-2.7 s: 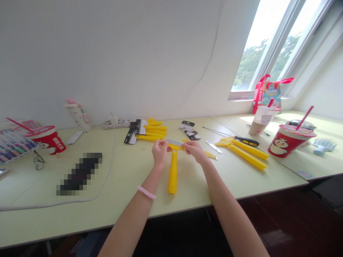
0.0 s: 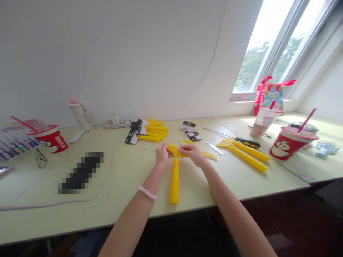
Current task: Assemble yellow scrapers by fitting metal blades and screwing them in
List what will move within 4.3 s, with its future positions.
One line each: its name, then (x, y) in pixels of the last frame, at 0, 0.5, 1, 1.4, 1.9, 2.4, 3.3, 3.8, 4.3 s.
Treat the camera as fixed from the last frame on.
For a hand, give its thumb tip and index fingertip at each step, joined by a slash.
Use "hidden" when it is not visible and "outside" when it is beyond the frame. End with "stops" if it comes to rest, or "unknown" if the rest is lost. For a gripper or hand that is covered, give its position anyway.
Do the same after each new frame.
yellow plastic clamp plate: (176, 150) (177, 151) (180, 151) (180, 151) (180, 152) (182, 153) hidden hidden hidden
left hand: (169, 144)/(170, 146) (168, 143)/(170, 146) (179, 146)/(178, 146) (178, 146)/(177, 145) (177, 147)/(176, 144) (179, 148)/(179, 148) unknown
right hand: (179, 150)/(178, 152) (178, 151)/(177, 148) (182, 148)/(179, 143) (181, 148)/(179, 145) (181, 149)/(178, 145) (181, 150)/(180, 149) (172, 144)/(168, 144) (166, 146)/(164, 146) (167, 144)/(166, 145)

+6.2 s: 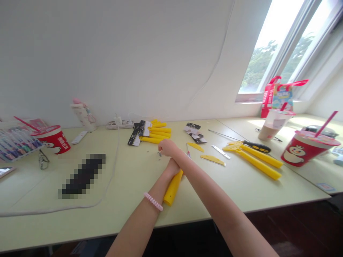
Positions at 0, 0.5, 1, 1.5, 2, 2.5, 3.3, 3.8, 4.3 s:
yellow scraper handle: (174, 186) (174, 183) (174, 180) (174, 177) (173, 177) (173, 178) (173, 179) (174, 175) (187, 156)
metal scraper blade: hidden hidden hidden (179, 149) (178, 149) (178, 147) (183, 149) (185, 149) (189, 148)
yellow plastic clamp plate: hidden hidden hidden (179, 153) (179, 153) (179, 152) (186, 155) (187, 154) (190, 154)
right hand: (164, 152)/(159, 152) (165, 153)/(163, 152) (166, 146)/(164, 147) (188, 156)/(187, 157) (187, 156)/(186, 154) (188, 156)/(186, 152) (188, 155)/(188, 155) (189, 154)/(190, 156) (192, 154)/(193, 154)

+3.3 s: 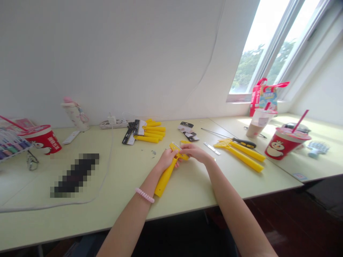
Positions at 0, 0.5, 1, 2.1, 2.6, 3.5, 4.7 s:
yellow scraper handle: (166, 175) (167, 171) (179, 154) (163, 160) (154, 156) (157, 160) (158, 160)
left hand: (179, 150)/(180, 154) (178, 149)/(171, 143) (178, 164)/(184, 152) (169, 150)/(169, 139) (161, 143)/(157, 135) (168, 148)/(169, 140) (166, 148)/(163, 140)
right hand: (181, 152)/(180, 152) (181, 151)/(183, 153) (185, 151)/(186, 151) (176, 141)/(174, 145) (168, 149)/(167, 150) (176, 143)/(176, 145) (182, 150)/(183, 151)

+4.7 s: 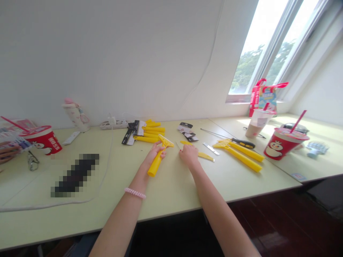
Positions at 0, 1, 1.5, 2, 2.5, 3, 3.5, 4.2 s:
small thin screwdriver: (180, 149) (183, 140) stops
right hand: (182, 150)/(183, 152) (185, 137)/(184, 138) (185, 137)/(184, 138) (187, 137)/(187, 139) (189, 135)/(187, 137) (192, 134)/(186, 136) (189, 138)/(188, 139) (188, 136)/(186, 138)

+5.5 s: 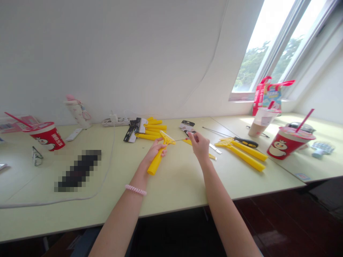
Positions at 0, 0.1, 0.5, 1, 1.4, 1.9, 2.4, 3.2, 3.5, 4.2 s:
yellow scraper handle: (157, 158) (157, 159) (157, 159) (156, 160) (157, 159) (156, 160) (156, 160) (154, 158) (154, 158) (150, 152)
left hand: (167, 147)/(164, 138) (167, 147)/(164, 138) (168, 147)/(165, 138) (167, 148)/(165, 139) (168, 148)/(165, 139) (168, 149)/(165, 140) (167, 148)/(164, 139) (164, 146)/(162, 136) (165, 147)/(163, 137) (155, 140)/(149, 132)
right hand: (190, 133)/(192, 141) (192, 133)/(191, 141) (192, 134)/(190, 139) (189, 136)/(190, 139) (188, 135)/(191, 141) (190, 136)/(189, 139) (188, 137)/(188, 140) (185, 140)/(188, 141) (183, 139)/(185, 143) (177, 143)/(176, 144)

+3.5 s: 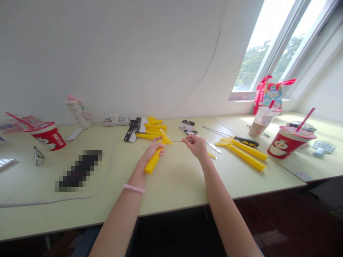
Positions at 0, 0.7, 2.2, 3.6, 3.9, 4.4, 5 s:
yellow scraper handle: (154, 158) (150, 151) (151, 154) (157, 160) stops
small thin screwdriver: (182, 141) (179, 138) (180, 137) (186, 135) (186, 134) (186, 135) (180, 137)
left hand: (165, 146)/(163, 137) (155, 139)/(150, 132) (159, 143)/(159, 135) (170, 151)/(172, 141) (170, 150)/(172, 141) (167, 148)/(166, 139) (168, 149)/(166, 140)
right hand: (184, 139)/(186, 142) (177, 142)/(177, 143) (167, 140)/(166, 142) (173, 141)/(172, 142) (173, 139)/(174, 140) (190, 130)/(190, 133) (183, 133)/(183, 137)

